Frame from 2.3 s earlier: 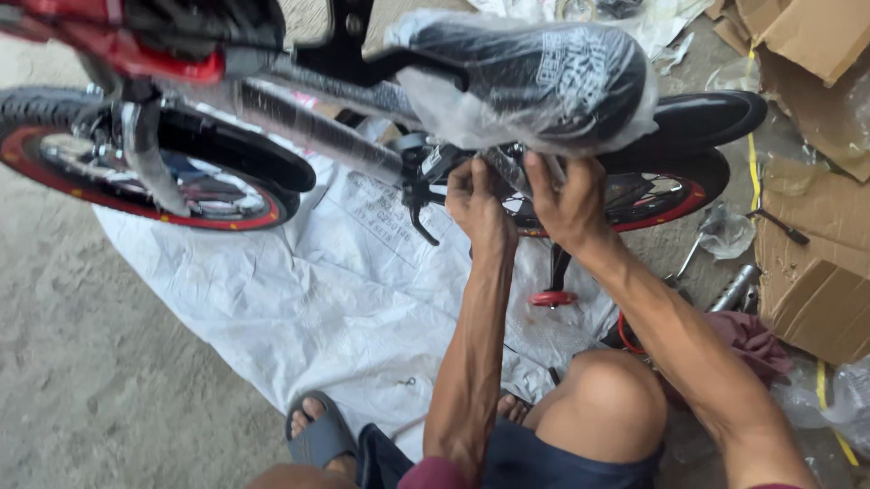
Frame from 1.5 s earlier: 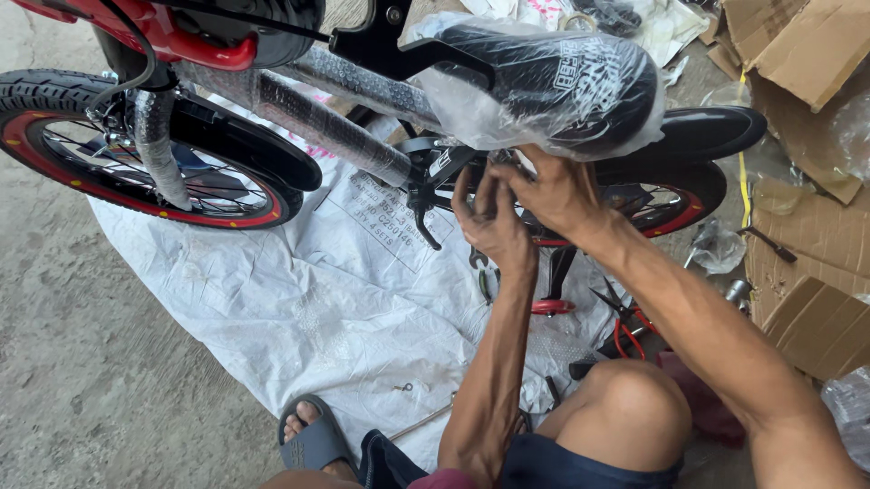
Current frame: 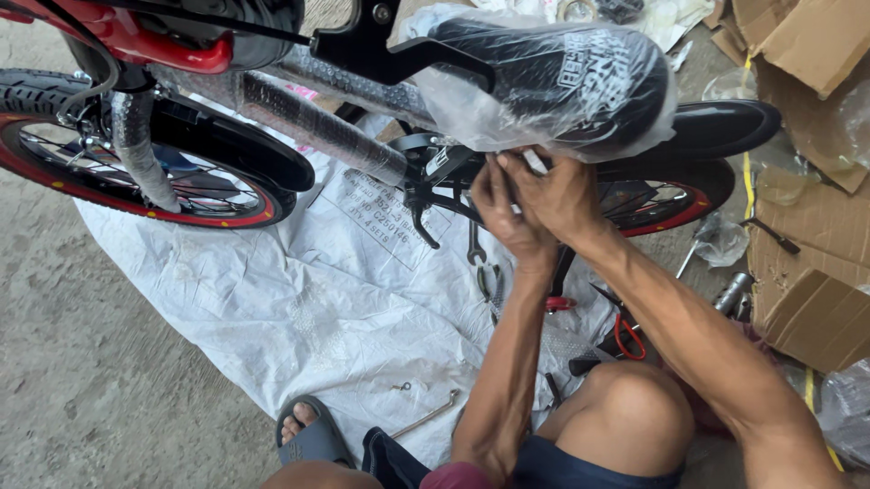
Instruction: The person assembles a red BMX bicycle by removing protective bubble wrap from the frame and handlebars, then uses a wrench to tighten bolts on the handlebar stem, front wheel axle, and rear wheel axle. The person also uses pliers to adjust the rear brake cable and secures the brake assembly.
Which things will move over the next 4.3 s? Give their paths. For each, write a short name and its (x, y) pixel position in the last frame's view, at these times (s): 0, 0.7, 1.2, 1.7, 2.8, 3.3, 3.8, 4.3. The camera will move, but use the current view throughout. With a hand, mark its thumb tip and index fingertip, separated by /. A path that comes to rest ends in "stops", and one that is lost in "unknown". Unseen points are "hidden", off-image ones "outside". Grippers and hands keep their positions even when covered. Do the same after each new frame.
left hand: (517, 171)/(488, 153) (496, 179)/(498, 169) (516, 172)/(509, 161) (540, 184)/(538, 182) (525, 171)/(514, 186) (514, 157)/(494, 171) (519, 154)/(495, 158) (489, 166)/(494, 155)
right hand: (506, 159)/(511, 147) (497, 156)/(507, 137) (514, 178)/(504, 162) (502, 191)/(505, 172) (553, 181)/(540, 144) (559, 159)/(530, 123) (540, 162)/(542, 155) (544, 154)/(545, 145)

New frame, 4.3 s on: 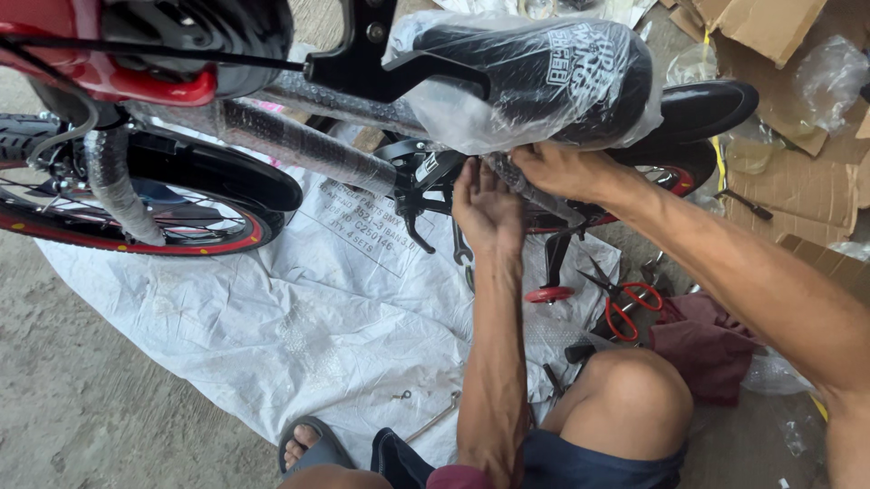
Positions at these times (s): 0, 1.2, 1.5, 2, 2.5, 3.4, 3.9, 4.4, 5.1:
small silver wrench: hidden (482, 176) (468, 179) (453, 196) hidden hidden hidden hidden (470, 320)
left hand: (473, 166)/(476, 154) (479, 200)/(467, 183) (508, 183)/(498, 177) (508, 185)/(501, 173) (578, 176)/(553, 150) (616, 178)/(617, 166) (498, 161)/(485, 159) (486, 146)/(467, 163) (465, 329)/(481, 307)
right hand: (528, 149)/(528, 141) (452, 238)/(456, 223) (429, 221)/(435, 216) (440, 253)/(438, 253) (563, 187)/(529, 143) (534, 161)/(502, 137) (555, 147)/(521, 113) (588, 221)/(613, 173) (473, 338)/(477, 328)

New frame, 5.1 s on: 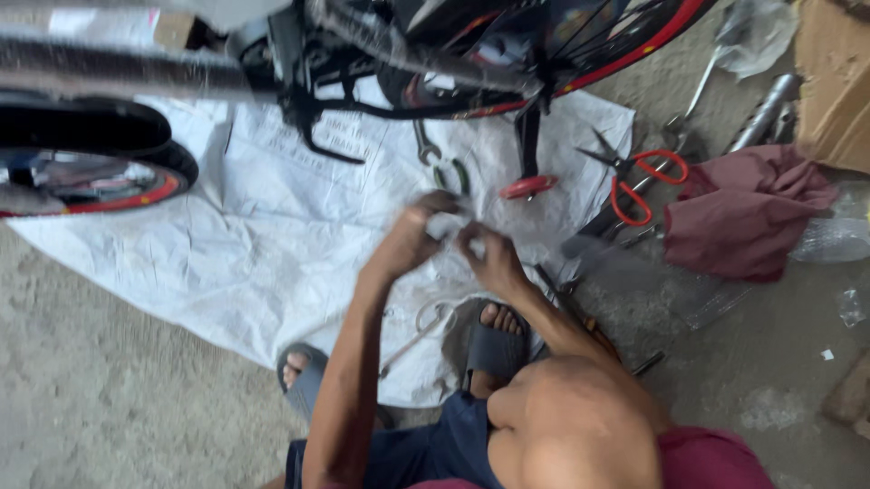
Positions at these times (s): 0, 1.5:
small silver wrench: (450, 224) (441, 157)
left hand: (442, 236)/(457, 209) (420, 127)/(424, 139)
right hand: (459, 242)/(463, 231) (460, 123)/(438, 92)

